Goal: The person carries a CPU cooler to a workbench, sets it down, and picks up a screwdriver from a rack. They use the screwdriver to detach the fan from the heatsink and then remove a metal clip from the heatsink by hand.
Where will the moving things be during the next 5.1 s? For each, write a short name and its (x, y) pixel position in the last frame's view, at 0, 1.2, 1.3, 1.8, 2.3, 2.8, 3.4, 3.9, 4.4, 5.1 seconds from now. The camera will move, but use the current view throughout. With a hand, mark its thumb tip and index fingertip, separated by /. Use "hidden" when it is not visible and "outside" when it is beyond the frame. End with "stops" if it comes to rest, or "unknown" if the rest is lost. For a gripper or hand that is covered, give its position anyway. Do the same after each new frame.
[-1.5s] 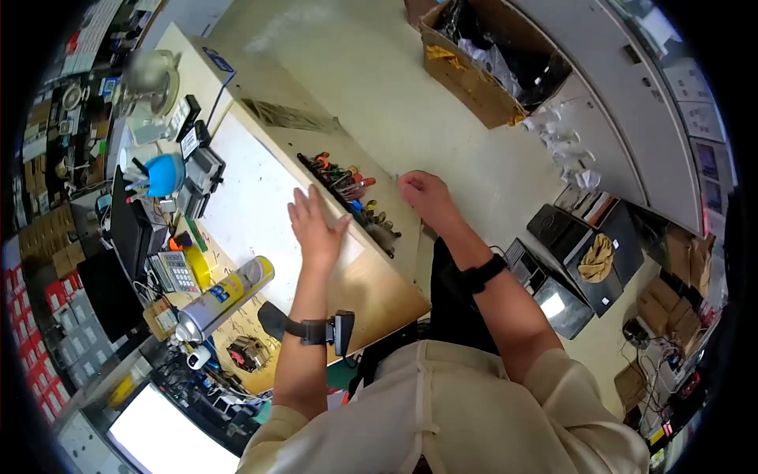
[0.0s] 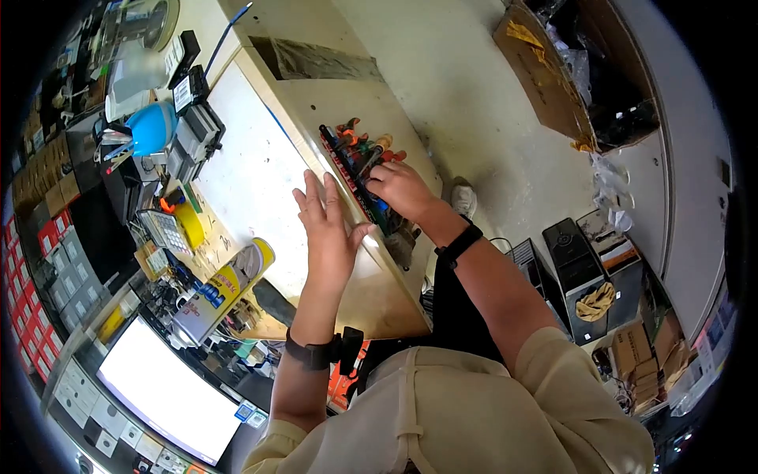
red-handled screwdriver: hidden (380, 180) (384, 168) (371, 293) (255, 347) (243, 342) stops
CPU cooler with red fan: (240, 316) (240, 316) (240, 316) (240, 316) (240, 316) (238, 313) (249, 314) (255, 312) stops
left hand: (371, 228)/(329, 176) (370, 226)/(329, 174) (368, 226)/(329, 174) (361, 292)/(358, 264) (259, 354)/(255, 343) (228, 337)/(221, 334) (248, 344)/(228, 328) (254, 338)/(230, 324) stops
right hand: (380, 192)/(376, 188) (383, 178)/(382, 174) (397, 165)/(397, 158) (399, 287)/(398, 280) (255, 349)/(253, 342) (246, 346)/(247, 344) (238, 346)/(242, 348) stops

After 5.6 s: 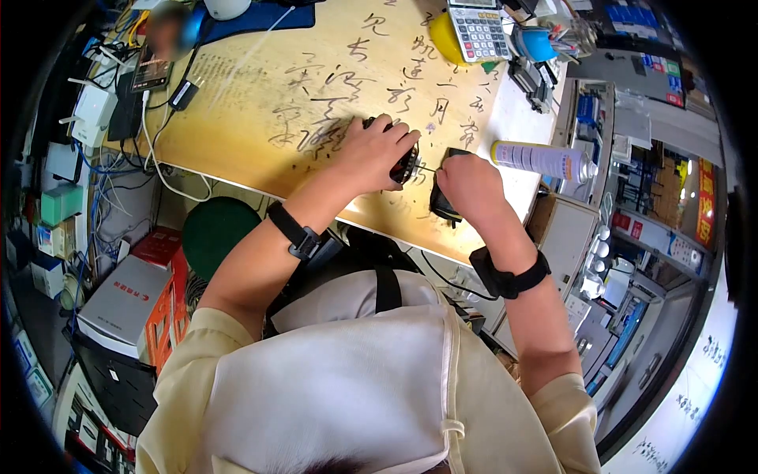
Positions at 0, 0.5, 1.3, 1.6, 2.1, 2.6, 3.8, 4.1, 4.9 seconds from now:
red-handled screwdriver: (432, 171) (424, 167) (434, 165) (441, 166) (447, 170) (448, 170) (453, 170) (464, 166) (480, 195)
CPU cooler with red fan: (397, 156) (398, 155) (381, 147) (383, 148) (381, 147) (382, 151) (380, 150) (381, 152) (370, 149)
left hand: (393, 185)/(415, 136) (394, 186)/(412, 137) (425, 168)/(425, 160) (425, 170)/(425, 161) (428, 170)/(428, 159) (433, 171)/(435, 158) (436, 172)/(436, 158) (436, 167)/(435, 157) (419, 166)/(421, 161)
right hand: (451, 176)/(454, 180) (449, 177)/(450, 178) (435, 168)/(453, 161) (452, 172)/(454, 161) (451, 174)/(457, 166) (452, 171)/(458, 163) (458, 174)/(457, 161) (470, 171)/(473, 164) (486, 193)/(483, 189)

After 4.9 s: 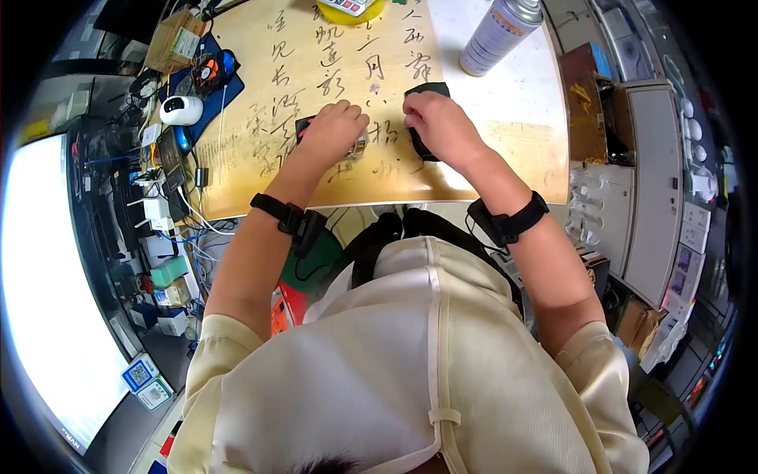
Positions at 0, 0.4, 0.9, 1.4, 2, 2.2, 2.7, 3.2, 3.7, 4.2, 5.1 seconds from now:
red-handled screwdriver: (409, 122) (407, 122) hidden hidden hidden hidden hidden (412, 168) (414, 158) (412, 155) (423, 169)
CPU cooler with red fan: (335, 139) (336, 138) (328, 137) (341, 133) (340, 133) (341, 133) (345, 137) (344, 138) (349, 138) stops
left hand: (356, 131)/(356, 126) (355, 128)/(351, 121) (361, 127)/(358, 124) (331, 118)/(333, 112) (329, 120)/(330, 114) (331, 122)/(330, 116) (332, 126)/(331, 120) (328, 126)/(325, 122) (337, 128)/(335, 122) (334, 128)/(335, 119) (332, 129)/(327, 125)
right hand: (411, 115)/(411, 114) (410, 118)/(410, 116) (411, 125)/(409, 123) (361, 143)/(359, 118) (362, 143)/(363, 123) (364, 143)/(364, 122) (370, 147)/(367, 125) (356, 133)/(381, 112) (359, 132)/(373, 139) (357, 132)/(371, 138) (365, 142)/(383, 128)

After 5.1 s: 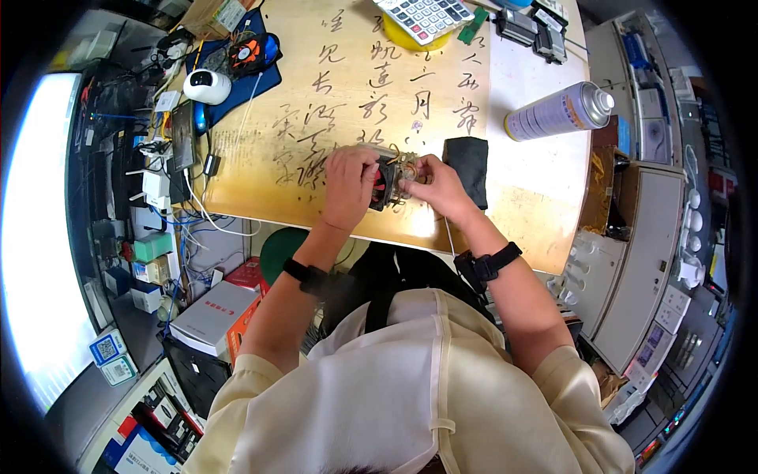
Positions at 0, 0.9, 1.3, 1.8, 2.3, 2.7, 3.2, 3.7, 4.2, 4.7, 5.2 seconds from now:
red-handled screwdriver: (448, 225) (457, 214) (457, 233) (454, 217) (458, 209) (456, 208) (452, 201) (445, 203) (438, 205) (430, 208) (431, 218)
CPU cooler with red fan: (388, 180) (387, 163) (383, 162) (383, 157) (392, 149) (395, 134) (388, 137) (374, 136) (383, 141) (400, 149) (398, 155)
left hand: (374, 166)/(371, 160) (366, 162)/(363, 159) (338, 168)/(335, 156) (345, 179)/(349, 169) (353, 169)/(357, 158) (353, 170)/(356, 153) (352, 168)/(353, 153) (344, 149)/(345, 147) (338, 139)/(338, 137) (339, 138)/(341, 134) (349, 151)/(347, 141)
right hand: (399, 184)/(418, 172) (424, 166)/(425, 170) (411, 204)/(420, 150) (408, 186)/(419, 159) (420, 165)/(419, 164) (428, 156)/(431, 152) (427, 142)/(443, 122) (392, 163)/(384, 101) (399, 167)/(400, 112) (403, 177)/(424, 121) (404, 184)/(424, 120)

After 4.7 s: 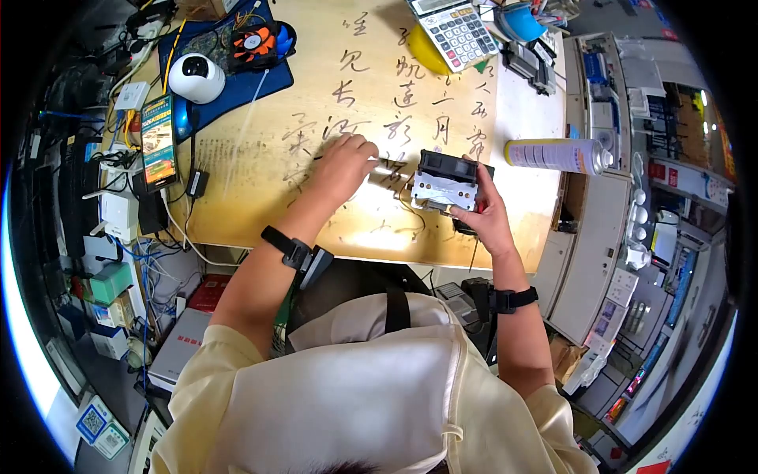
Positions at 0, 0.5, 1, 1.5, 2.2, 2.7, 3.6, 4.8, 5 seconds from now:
red-handled screwdriver: (477, 239) (491, 253) (524, 255) (526, 262) (520, 264) (522, 257) (527, 263) (527, 258) hidden
CPU cooler with red fan: (447, 182) (461, 194) (504, 206) (503, 213) (491, 218) (492, 217) (497, 221) stops
left hand: (373, 161)/(374, 157) (427, 190)/(427, 181) (474, 199)/(473, 190) (471, 200)/(466, 188) (457, 203)/(452, 203) (456, 200)/(452, 194) (463, 210)/(461, 199) (461, 204)/(461, 191) (462, 198)/(457, 184)
right hand: (450, 210)/(471, 158) (464, 221)/(488, 166) (499, 237)/(531, 184) (502, 245)/(528, 194) (495, 250)/(522, 200) (495, 243)/(526, 207) (501, 250)/(526, 205) (501, 250)/(535, 205) (500, 250)/(540, 205)

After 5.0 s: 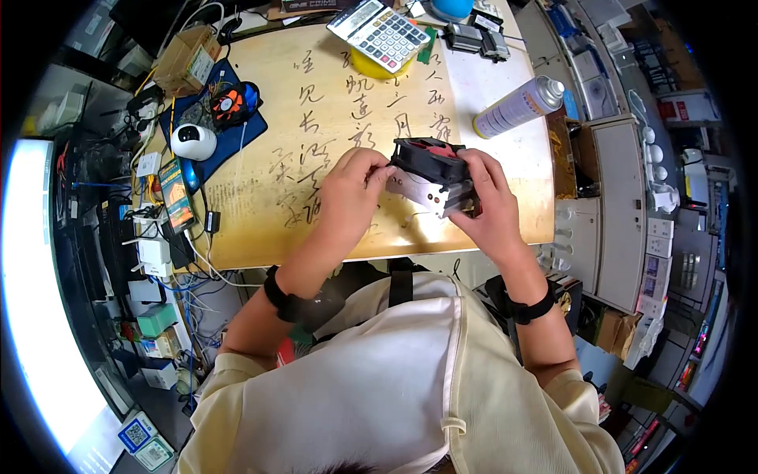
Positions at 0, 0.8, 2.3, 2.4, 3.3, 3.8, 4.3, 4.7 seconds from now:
CPU cooler with red fan: (429, 175) (419, 173) (438, 167) (437, 166) (445, 156) (432, 160) (423, 173) (421, 172)
left hand: (389, 171)/(380, 160) (378, 165)/(373, 161) (400, 160)/(395, 156) (397, 158)/(393, 155) (437, 172)/(430, 160) (421, 162)/(418, 165) (404, 177)/(400, 177) (412, 172)/(407, 171)
right hand: (448, 208)/(460, 149) (443, 206)/(447, 148) (460, 195)/(467, 139) (460, 194)/(465, 138) (458, 186)/(467, 132) (447, 188)/(445, 140) (440, 193)/(429, 152) (432, 197)/(434, 151)

